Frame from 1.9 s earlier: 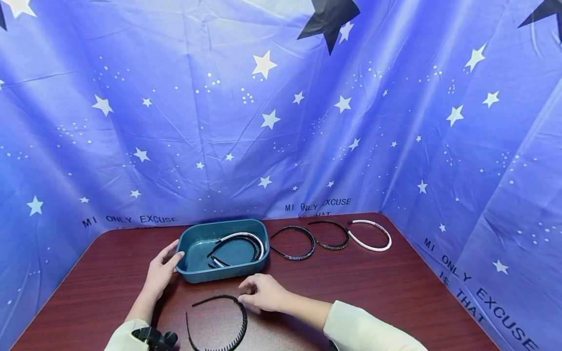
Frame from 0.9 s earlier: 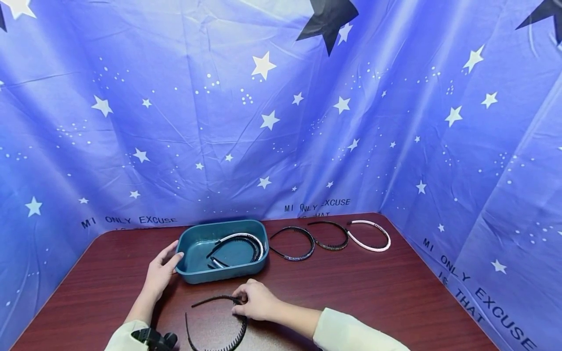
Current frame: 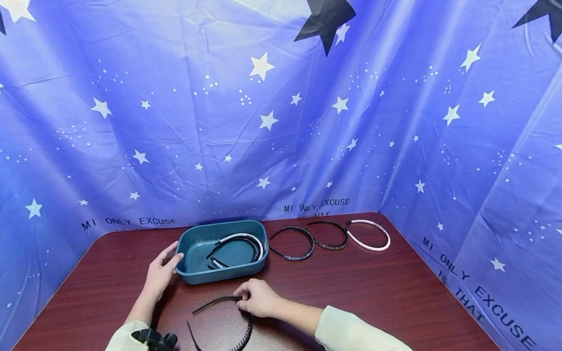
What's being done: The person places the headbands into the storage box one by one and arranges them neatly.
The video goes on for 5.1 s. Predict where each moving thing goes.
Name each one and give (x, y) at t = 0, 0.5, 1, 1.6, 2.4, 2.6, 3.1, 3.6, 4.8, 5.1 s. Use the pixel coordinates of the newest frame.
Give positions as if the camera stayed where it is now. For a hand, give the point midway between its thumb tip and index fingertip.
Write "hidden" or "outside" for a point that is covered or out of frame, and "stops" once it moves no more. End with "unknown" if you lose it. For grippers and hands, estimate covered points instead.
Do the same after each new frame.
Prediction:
black toothed headband: (221, 327) (234, 316) (250, 308) (265, 300) (282, 287) (285, 284) (291, 276) (293, 269) (296, 253) (295, 250)
right hand: (239, 304) (251, 295) (266, 287) (280, 279) (296, 267) (299, 264) (304, 257) (308, 250) (310, 235) (309, 232)

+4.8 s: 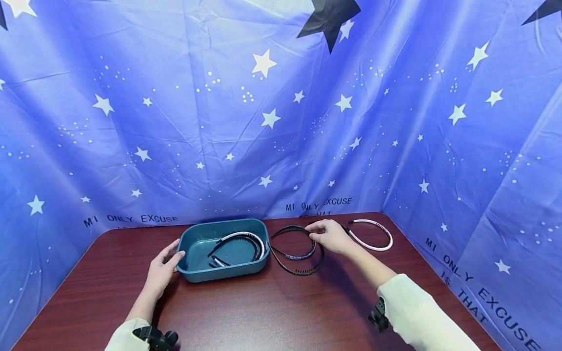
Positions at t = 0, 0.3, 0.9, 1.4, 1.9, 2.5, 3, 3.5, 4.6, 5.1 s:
black toothed headband: (298, 253) (297, 250) (294, 247) (290, 248) (286, 249) (281, 249) (276, 248) (268, 248) (256, 247) (253, 244)
right hand: (312, 234) (311, 231) (307, 229) (302, 230) (298, 231) (293, 232) (288, 231) (282, 229) (270, 228) (266, 224)

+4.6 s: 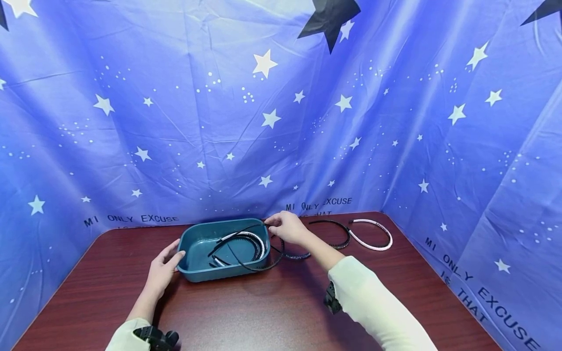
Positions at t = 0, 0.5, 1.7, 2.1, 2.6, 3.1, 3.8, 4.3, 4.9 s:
black toothed headband: (256, 247) (253, 244) (246, 239) (244, 239) (240, 242) (240, 245) stops
right hand: (270, 228) (267, 224) (260, 217) (257, 219) (253, 222) (253, 227) stops

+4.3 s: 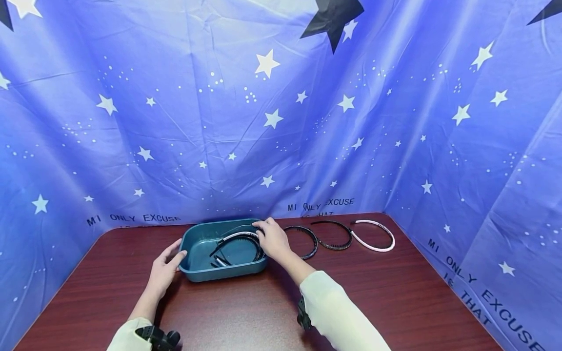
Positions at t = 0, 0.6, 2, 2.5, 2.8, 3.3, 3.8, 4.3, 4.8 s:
right hand: (257, 229) (256, 230) (253, 230) (260, 228) (265, 228) (274, 226) (287, 223) (305, 224) (323, 225)

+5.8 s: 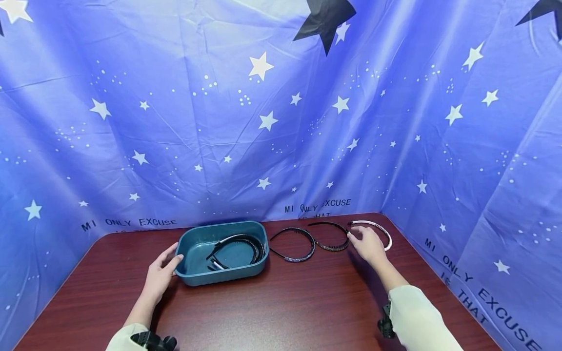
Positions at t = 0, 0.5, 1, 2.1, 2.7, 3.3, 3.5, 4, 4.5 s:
right hand: (355, 232) (369, 236) (376, 244) (379, 250) (378, 252) (380, 254) (380, 252) (379, 247) (376, 246)

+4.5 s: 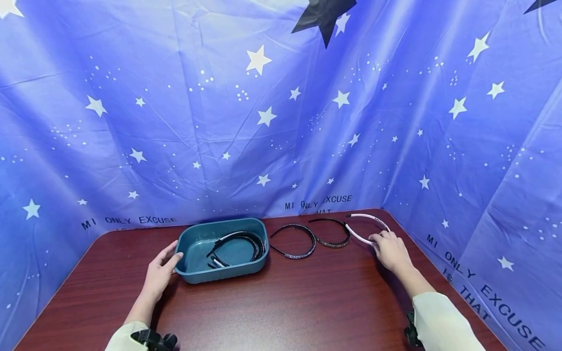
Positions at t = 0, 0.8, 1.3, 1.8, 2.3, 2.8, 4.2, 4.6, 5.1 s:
pale pink headband: (368, 229) (364, 228) (357, 228) (351, 227) (346, 226) (342, 226) (322, 229) (316, 229) (311, 230)
right hand: (377, 243) (374, 243) (367, 243) (362, 243) (358, 242) (354, 242) (335, 246) (329, 246) (325, 246)

